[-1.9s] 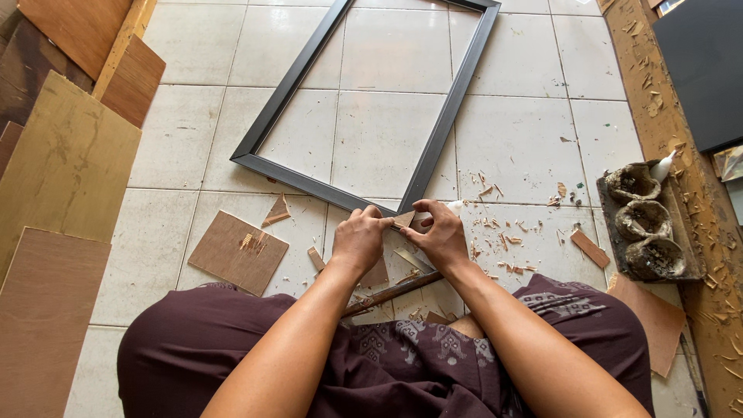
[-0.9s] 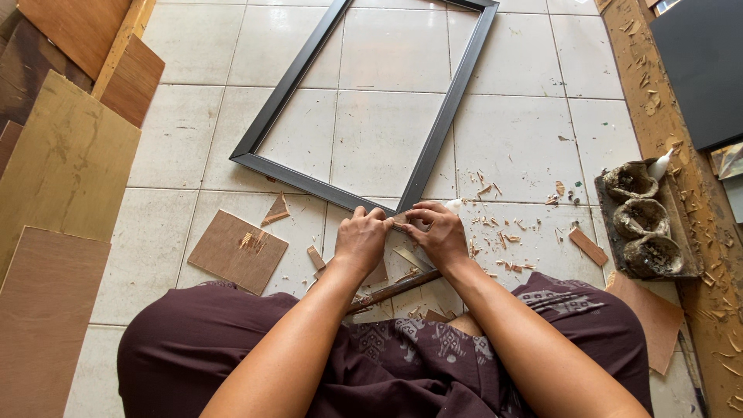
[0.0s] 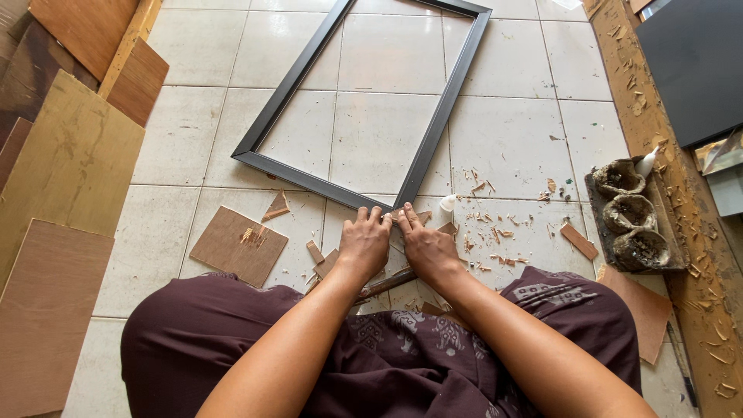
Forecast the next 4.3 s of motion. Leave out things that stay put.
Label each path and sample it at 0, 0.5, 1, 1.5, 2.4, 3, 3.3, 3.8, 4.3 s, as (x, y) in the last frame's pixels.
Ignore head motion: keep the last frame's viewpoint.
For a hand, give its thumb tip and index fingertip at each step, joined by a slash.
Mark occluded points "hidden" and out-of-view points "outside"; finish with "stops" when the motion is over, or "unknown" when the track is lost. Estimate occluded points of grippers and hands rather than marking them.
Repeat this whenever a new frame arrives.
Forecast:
black picture frame: (368, 93) (368, 93) (368, 93) (365, 93) (347, 113) (329, 96) (327, 97) (320, 98) (320, 98)
small plywood triangle: (397, 215) (401, 213) (400, 213) (470, 90) stops
small plywood triangle: hidden hidden hidden hidden (362, 233) (362, 233) (365, 237) (369, 241) (376, 243)
left hand: (381, 241)/(387, 221) (381, 242)/(393, 204) (383, 245)/(394, 214) (367, 218)/(362, 189) (390, 224)/(354, 213) (365, 180)/(351, 163) (359, 245)/(357, 220) (353, 242)/(358, 244) (377, 241)/(366, 232)
right hand: (419, 238)/(401, 216) (426, 228)/(415, 199) (403, 238)/(402, 236) (396, 232)/(401, 258) (434, 185)/(423, 185) (419, 185)/(416, 177) (413, 191)/(421, 180) (409, 254)/(407, 246) (409, 256)/(411, 252)

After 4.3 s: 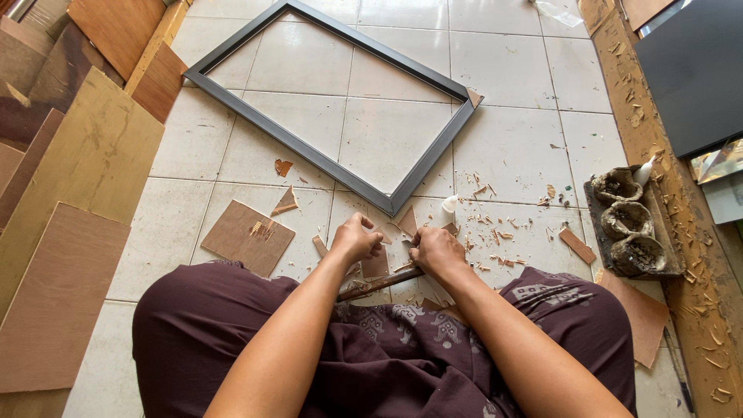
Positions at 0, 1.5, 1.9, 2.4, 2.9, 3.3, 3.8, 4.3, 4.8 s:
flat metal knife blade: (407, 240) (405, 233) (404, 228) (393, 231) stops
left hand: (382, 237)/(372, 228) (388, 234)/(385, 238) (382, 231)/(374, 238) (379, 229)/(371, 233) (380, 230)/(373, 235) (380, 230)/(372, 235) (379, 231)/(373, 236) (380, 234)/(378, 242) (382, 235)/(377, 243)
right hand: (413, 253)/(414, 250) (412, 258)/(414, 258) (410, 236)/(402, 229) (401, 240)/(391, 233) (400, 238)/(390, 233) (399, 237)/(390, 236) (401, 237)/(394, 242) (399, 243)/(396, 246) (399, 242)/(396, 248)

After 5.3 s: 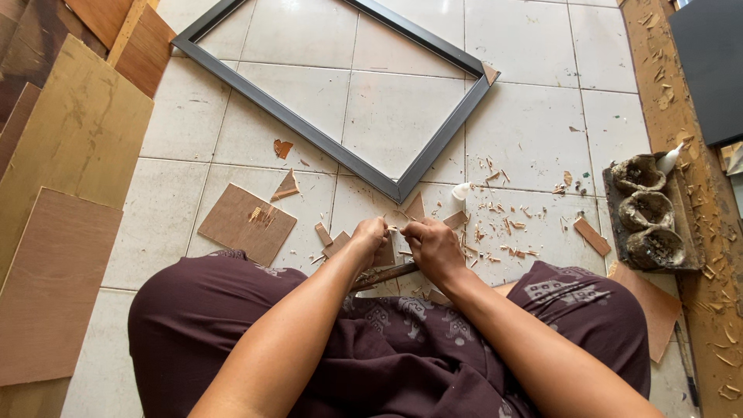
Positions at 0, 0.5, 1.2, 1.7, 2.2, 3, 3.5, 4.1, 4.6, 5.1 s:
small plywood triangle: (390, 228) (391, 227) (393, 228) (393, 228) (377, 217) (387, 223) stops
flat metal knife blade: (402, 229) (400, 226) (399, 225) (403, 223) (409, 211) (406, 217) (401, 219) (406, 215) (398, 218) (398, 217)
right hand: (407, 237)/(404, 241) (407, 235)/(404, 238) (407, 232)/(406, 238) (411, 234)/(405, 231) (414, 221)/(411, 210) (411, 230)/(402, 230) (406, 231)/(404, 239) (406, 236)/(406, 239) (404, 228)/(402, 233) (403, 231)/(396, 233)

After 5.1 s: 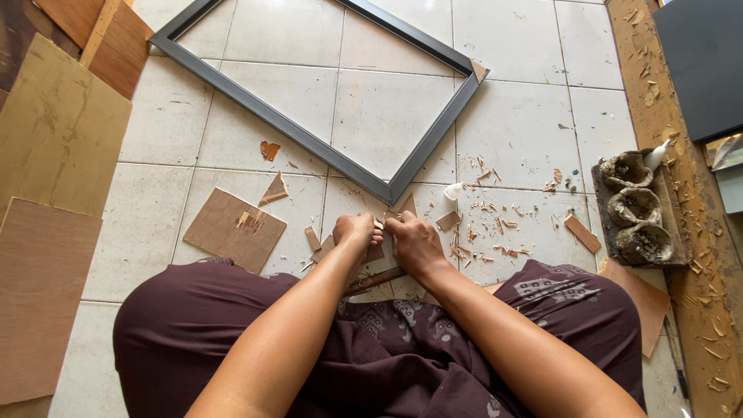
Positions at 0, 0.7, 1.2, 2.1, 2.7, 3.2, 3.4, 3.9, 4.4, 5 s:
small plywood triangle: (378, 224) (395, 212) (407, 204) (401, 199) (402, 203) (374, 192) stops
flat metal knife blade: (390, 218) (407, 229) (414, 236) stops
small white glue bottle: (452, 194) (452, 194) (452, 194) (455, 193) (463, 187) (424, 200) (415, 208) (414, 206) (420, 204) (406, 210)
left hand: (370, 221)/(378, 229) (382, 194)/(376, 197) (384, 230)/(399, 205) (376, 240)/(389, 202) (375, 247)/(391, 205) (387, 243)/(379, 197) (386, 243)/(375, 194) (386, 244)/(374, 193) (386, 243)/(374, 193) (382, 220)/(372, 190)
right hand: (395, 233)/(388, 235) (411, 211)/(411, 214) (420, 203)/(420, 204) (453, 190)/(443, 203) (452, 186)/(458, 177) (410, 203)/(417, 207) (407, 209)/(413, 215) (407, 210)/(413, 214) (412, 211)/(417, 216) (398, 211)/(408, 219)

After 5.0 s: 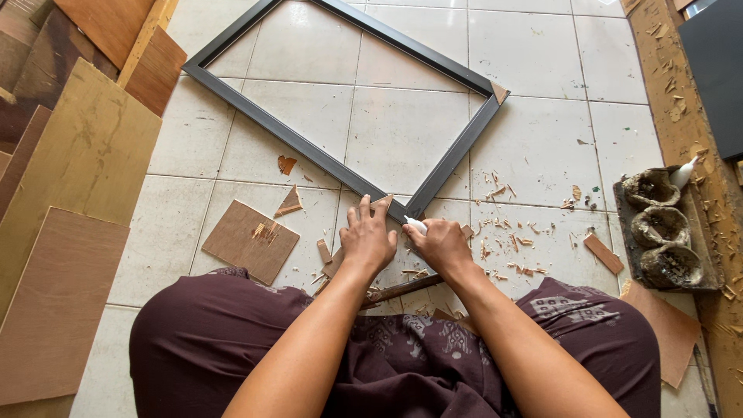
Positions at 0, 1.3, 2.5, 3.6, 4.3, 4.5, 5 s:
small plywood triangle: (382, 203) (382, 197) (410, 212) stops
small white glue bottle: (417, 225) (415, 221) (466, 204) stops
left hand: (393, 235)/(384, 205) (375, 200)/(370, 198) (395, 210)/(395, 202) (396, 225)/(402, 213) (400, 234)/(410, 218) (399, 236)/(410, 218) (389, 245)/(408, 218)
right hand: (409, 226)/(419, 235) (404, 227)/(414, 238) (407, 224)/(423, 199) (406, 224)/(419, 199) (409, 224)/(419, 201) (411, 225)/(417, 202) (427, 232)/(412, 218)

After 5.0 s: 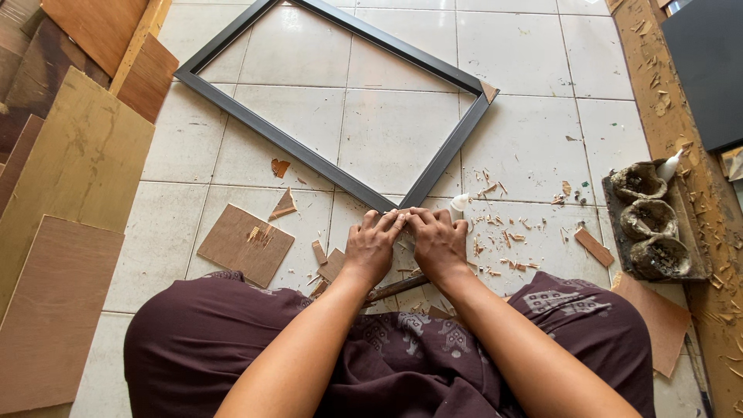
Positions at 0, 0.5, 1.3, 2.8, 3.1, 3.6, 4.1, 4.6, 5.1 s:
black picture frame: (337, 95) (337, 95) (337, 95) (336, 97) (338, 92) (338, 92) (323, 97) (322, 96) (346, 91)
left hand: (384, 246)/(402, 218) (386, 255)/(402, 219) (395, 259)/(402, 218) (380, 219)/(365, 212) (392, 202)/(386, 211) (400, 199)/(397, 213) (312, 155)/(323, 165) (333, 151)/(333, 151) (334, 145)/(333, 134)
right hand: (421, 232)/(406, 218) (424, 235)/(405, 224) (417, 226)/(407, 224) (423, 211)/(417, 217) (415, 193)/(406, 214) (409, 192)/(412, 219) (409, 194)/(421, 229) (420, 208)/(409, 194) (455, 164)/(436, 171)

